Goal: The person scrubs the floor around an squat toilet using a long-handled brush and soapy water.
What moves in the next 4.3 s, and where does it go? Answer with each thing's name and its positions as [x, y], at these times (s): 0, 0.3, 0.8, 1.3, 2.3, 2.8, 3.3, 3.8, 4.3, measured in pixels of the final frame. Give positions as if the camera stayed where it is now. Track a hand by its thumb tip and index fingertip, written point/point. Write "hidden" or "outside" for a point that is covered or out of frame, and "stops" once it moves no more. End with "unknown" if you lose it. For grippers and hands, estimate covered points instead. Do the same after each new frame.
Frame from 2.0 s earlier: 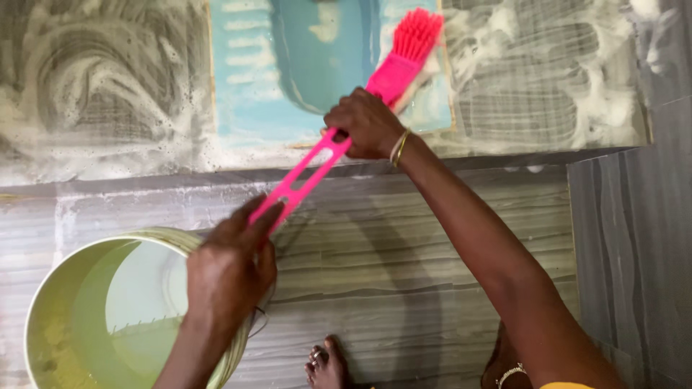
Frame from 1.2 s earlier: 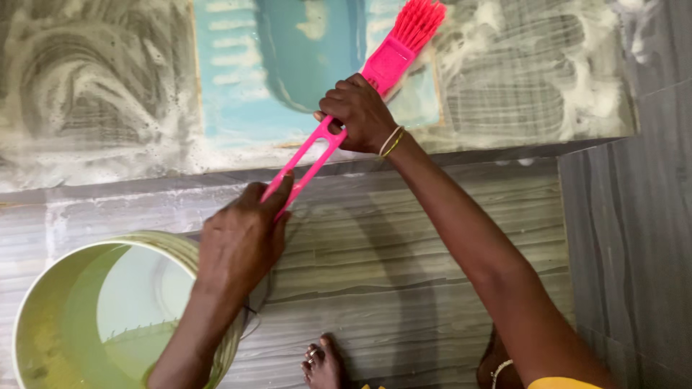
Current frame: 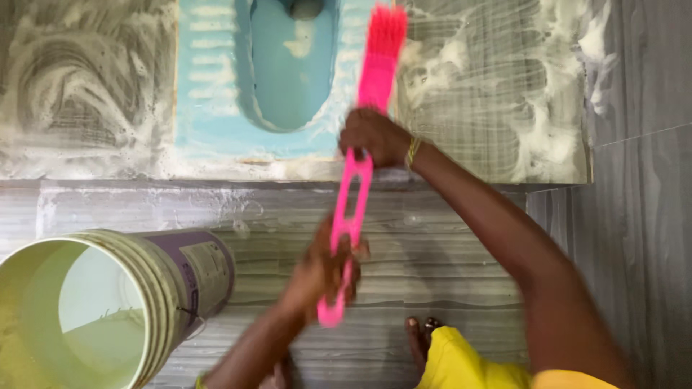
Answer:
pink long-handled scrub brush: [358, 165] [355, 216] [374, 229] [394, 232] [422, 218] [428, 224] [463, 235] [489, 170] [477, 153]
left hand: [340, 239]/[353, 226] [346, 294]/[354, 267] [357, 289]/[369, 285] [374, 295]/[381, 279] [389, 281]/[397, 263] [386, 277]/[396, 268] [420, 289]/[424, 302] [448, 225]/[457, 228] [456, 226]/[457, 218]
right hand: [346, 167]/[352, 163] [340, 204]/[348, 197] [360, 210]/[363, 203] [375, 212]/[380, 205] [402, 197]/[420, 192] [407, 208]/[424, 203] [441, 217]/[461, 208] [464, 172]/[487, 161] [447, 168]/[468, 143]

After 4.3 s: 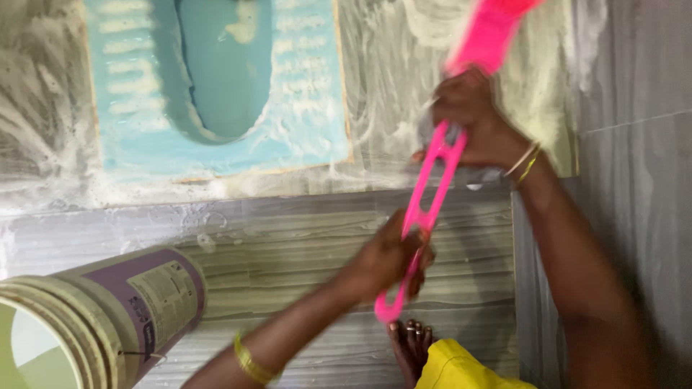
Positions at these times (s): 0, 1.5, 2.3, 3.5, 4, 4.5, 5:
pink long-handled scrub brush: [448, 140] [304, 197] [117, 171] [26, 207] [180, 218] [180, 227] [167, 173]
left hand: [425, 228]/[429, 215] [295, 276]/[309, 268] outside outside [212, 367]/[213, 349] [210, 347]/[189, 347] [199, 313]/[185, 313]
right hand: [417, 158]/[439, 128] [293, 201]/[291, 171] [146, 159]/[154, 155] [90, 180]/[102, 175] [178, 198]/[192, 191] [168, 192]/[185, 186] [170, 148]/[184, 148]

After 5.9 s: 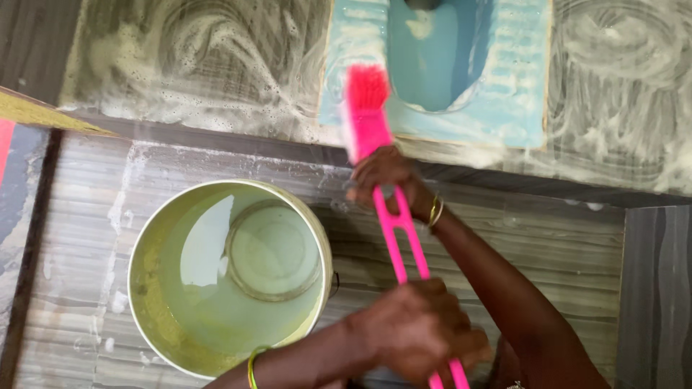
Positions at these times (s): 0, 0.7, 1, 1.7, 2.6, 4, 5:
pink long-handled scrub brush: [394, 212] [368, 191] [390, 180] [322, 160] [368, 212] [498, 253] [531, 196]
left hand: [466, 359]/[460, 342] [427, 322]/[419, 318] [415, 303]/[401, 299] [385, 262]/[374, 266] [453, 360]/[445, 348] outside [607, 315]/[607, 301]
right hand: [346, 196]/[358, 194] [331, 166]/[339, 166] [352, 158]/[364, 159] [289, 146]/[302, 146] [331, 193]/[337, 188] [453, 225]/[461, 225] [482, 177]/[493, 174]

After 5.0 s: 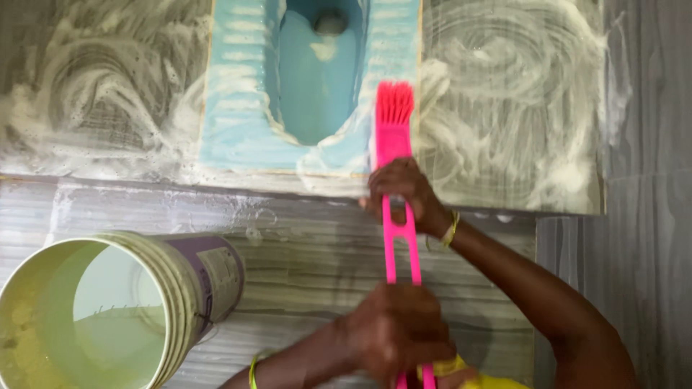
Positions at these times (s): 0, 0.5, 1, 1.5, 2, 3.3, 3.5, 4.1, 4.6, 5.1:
pink long-handled scrub brush: [399, 220] [393, 217] [382, 212] [402, 182] [407, 186] [419, 141] [416, 186] [428, 209] [447, 186] [424, 168]
left hand: [437, 353]/[433, 340] [422, 328]/[409, 327] [421, 330]/[423, 320] [425, 298]/[415, 296] [431, 249]/[421, 243] [435, 158]/[432, 166] [416, 195]/[416, 196] [459, 218]/[455, 227] [462, 196]/[471, 193] [434, 181]/[440, 174]
right hand: [373, 195]/[383, 192] [363, 179]/[373, 179] [352, 191]/[365, 190] [373, 158]/[387, 156] [377, 166]/[392, 165] [407, 126]/[420, 123] [406, 155]/[418, 154] [411, 174]/[422, 179] [424, 164]/[429, 155] [406, 138]/[410, 125]

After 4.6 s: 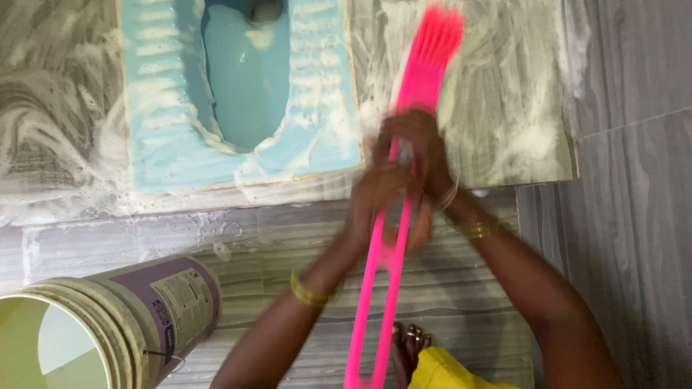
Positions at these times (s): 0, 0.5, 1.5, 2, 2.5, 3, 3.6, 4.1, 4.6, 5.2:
pink long-handled scrub brush: [399, 179] [373, 163] [327, 107] [326, 74] [335, 83] [338, 99] [331, 95] [362, 90] [385, 94] [400, 90]
left hand: [411, 189]/[418, 186] [385, 176]/[389, 168] [351, 143]/[340, 133] [350, 98]/[335, 96] [363, 99]/[349, 91] [363, 119]/[353, 112] [355, 130]/[344, 128] [380, 130]/[375, 113] [403, 138]/[396, 117] [419, 129]/[408, 123]
right hand: [376, 158]/[380, 147] [351, 134]/[353, 120] [314, 118]/[297, 73] [296, 70]/[301, 63] [305, 70]/[314, 46] [319, 68]/[309, 73] [306, 93]/[302, 80] [335, 86]/[337, 77] [360, 81]/[360, 70] [374, 108]/[370, 98]

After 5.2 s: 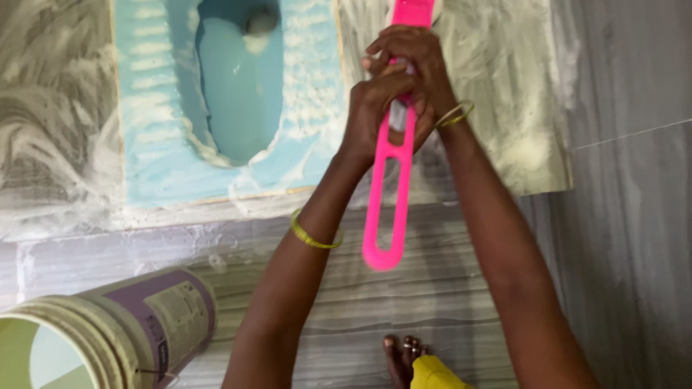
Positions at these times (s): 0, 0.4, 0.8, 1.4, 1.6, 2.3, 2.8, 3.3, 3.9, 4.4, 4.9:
pink long-handled scrub brush: [402, 91] [410, 114] [359, 129] [383, 121] [404, 162] [435, 89] [421, 51] [406, 41] [363, 78] [342, 58] [360, 47]
left hand: [421, 128]/[410, 122] [423, 137]/[423, 125] [380, 159]/[375, 154] [396, 158]/[391, 148] [416, 186]/[413, 177] [452, 111]/[451, 97] [436, 66]/[432, 57] [422, 61]/[419, 50] [374, 77]/[377, 65] [357, 58]/[357, 53] [375, 25]/[377, 36]
right hand: [377, 108]/[373, 99] [382, 92]/[386, 95] [338, 109]/[342, 104] [367, 98]/[364, 95] [385, 135]/[392, 134] [420, 64]/[425, 60] [417, 34]/[412, 29] [379, 26]/[379, 20] [344, 52]/[342, 49] [322, 31]/[320, 25] [344, 21]/[348, 12]

